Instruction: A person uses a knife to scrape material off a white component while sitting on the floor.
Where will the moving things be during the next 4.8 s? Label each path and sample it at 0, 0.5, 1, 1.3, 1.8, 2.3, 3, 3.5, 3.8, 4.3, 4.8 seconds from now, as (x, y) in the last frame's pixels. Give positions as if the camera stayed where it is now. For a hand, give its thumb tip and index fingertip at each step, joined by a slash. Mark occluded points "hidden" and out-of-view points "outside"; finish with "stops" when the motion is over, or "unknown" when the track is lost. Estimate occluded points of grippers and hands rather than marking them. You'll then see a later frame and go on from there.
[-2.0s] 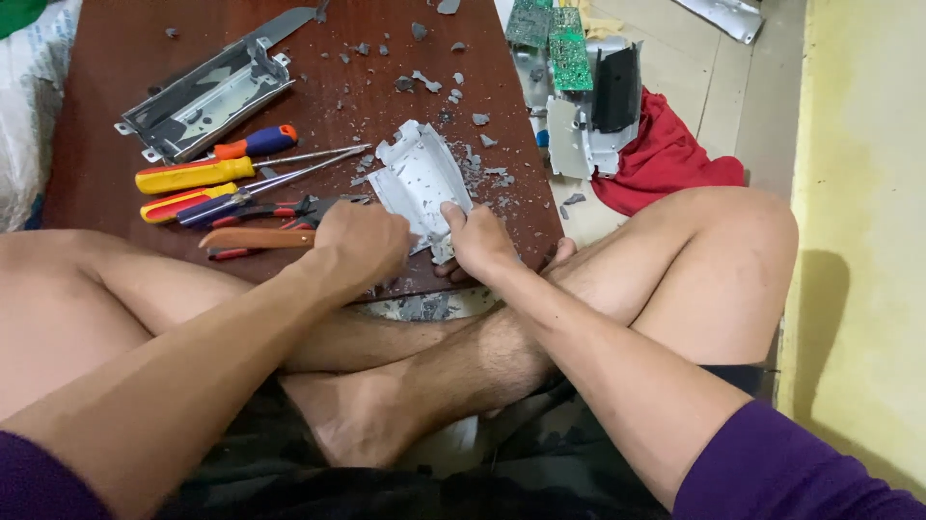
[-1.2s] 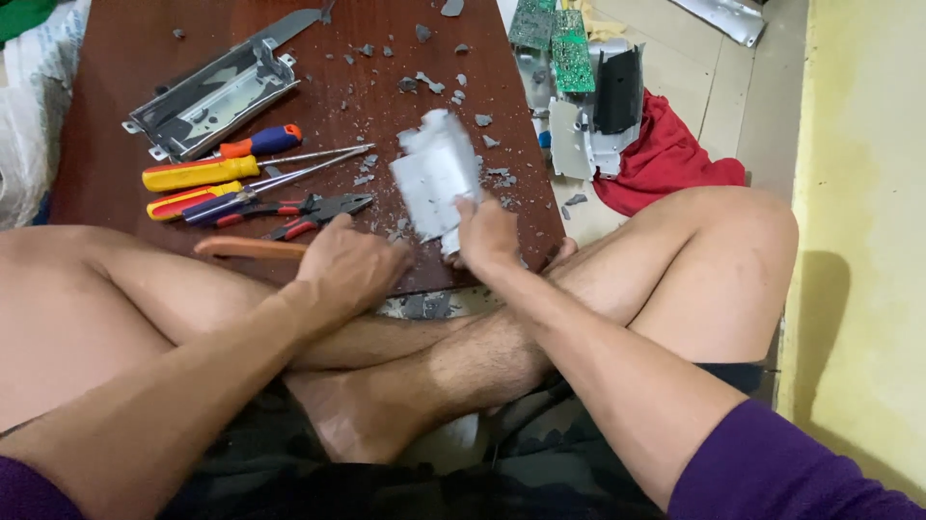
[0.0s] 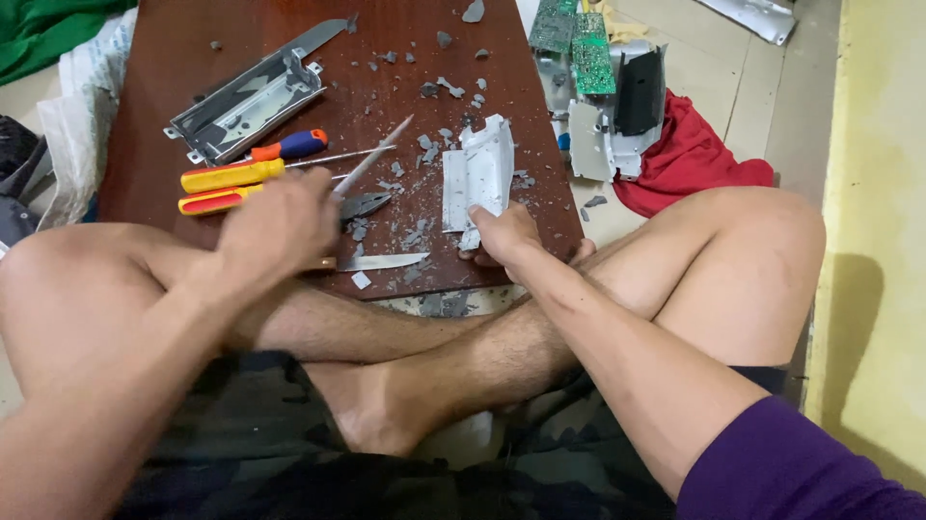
blue-handled flathead screwdriver: (344, 185) (399, 278) (407, 274) (408, 275) (409, 272) (414, 272) (421, 271) (424, 275) (424, 276) (428, 280) (421, 271)
left hand: (322, 205)/(316, 205) (385, 304)/(403, 289) (390, 306)/(415, 280) (391, 317)/(400, 278) (388, 311)/(404, 280) (439, 272)/(442, 290) (402, 301)/(414, 284) (422, 307)/(418, 275) (424, 310)/(420, 278) (428, 318)/(425, 284) (413, 308)/(412, 302)
right hand: (460, 210)/(487, 216) (465, 218)/(483, 220) (461, 225)/(482, 220) (461, 222)/(481, 220) (458, 220)/(477, 215) (459, 233)/(473, 218) (461, 222)/(481, 217) (458, 227)/(479, 224) (459, 226)/(477, 221) (452, 229)/(475, 220) (463, 226)/(483, 218)

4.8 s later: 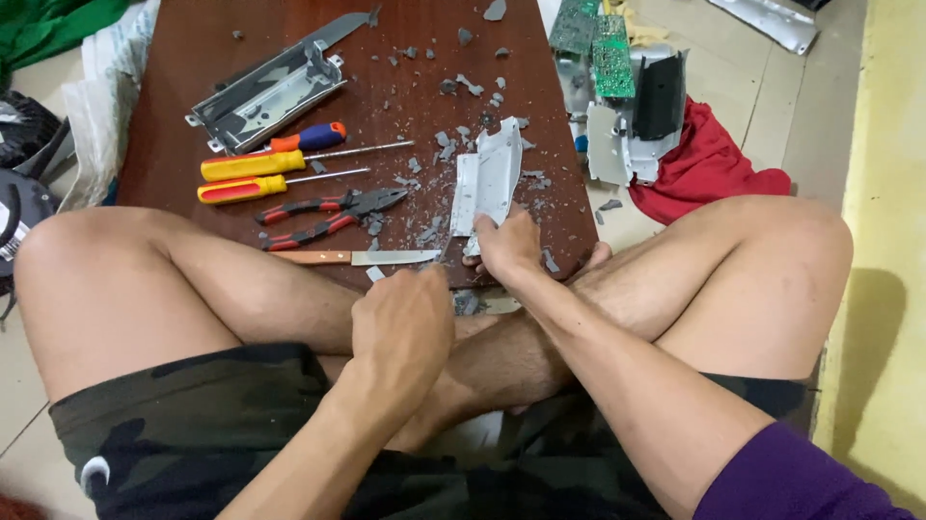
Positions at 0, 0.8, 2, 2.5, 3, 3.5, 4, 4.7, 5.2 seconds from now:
wooden-handled knife: (353, 259) (353, 259) (353, 259) (353, 259) (353, 259) (353, 259) (353, 259) (374, 249) (357, 195)
blue-handled flathead screwdriver: (437, 267) (454, 277) (432, 266) (437, 266) (438, 260) (443, 242) (418, 198) (306, 168) (306, 168)
left hand: (427, 304)/(426, 298) (455, 320)/(445, 285) (434, 316)/(434, 272) (419, 316)/(435, 273) (435, 308)/(439, 267) (436, 289)/(440, 253) (405, 229)/(408, 224) (381, 259)/(378, 248) (421, 176)/(405, 189)
right hand: (479, 223)/(500, 216) (484, 220)/(505, 212) (471, 223)/(493, 216) (477, 220)/(493, 216) (478, 224)/(498, 218) (477, 220)/(500, 213) (477, 219)/(503, 212) (512, 211)/(524, 186) (509, 212)/(525, 191)

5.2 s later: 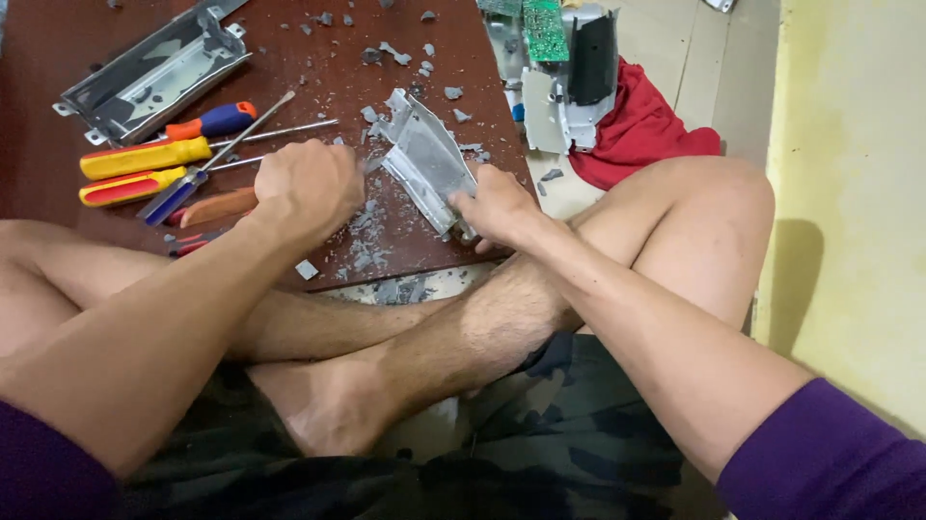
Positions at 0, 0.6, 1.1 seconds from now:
wooden-handled knife: (263, 196) (272, 211) (301, 243)
left hand: (349, 167)/(333, 182) (352, 175)/(333, 197) (391, 206)/(373, 223)

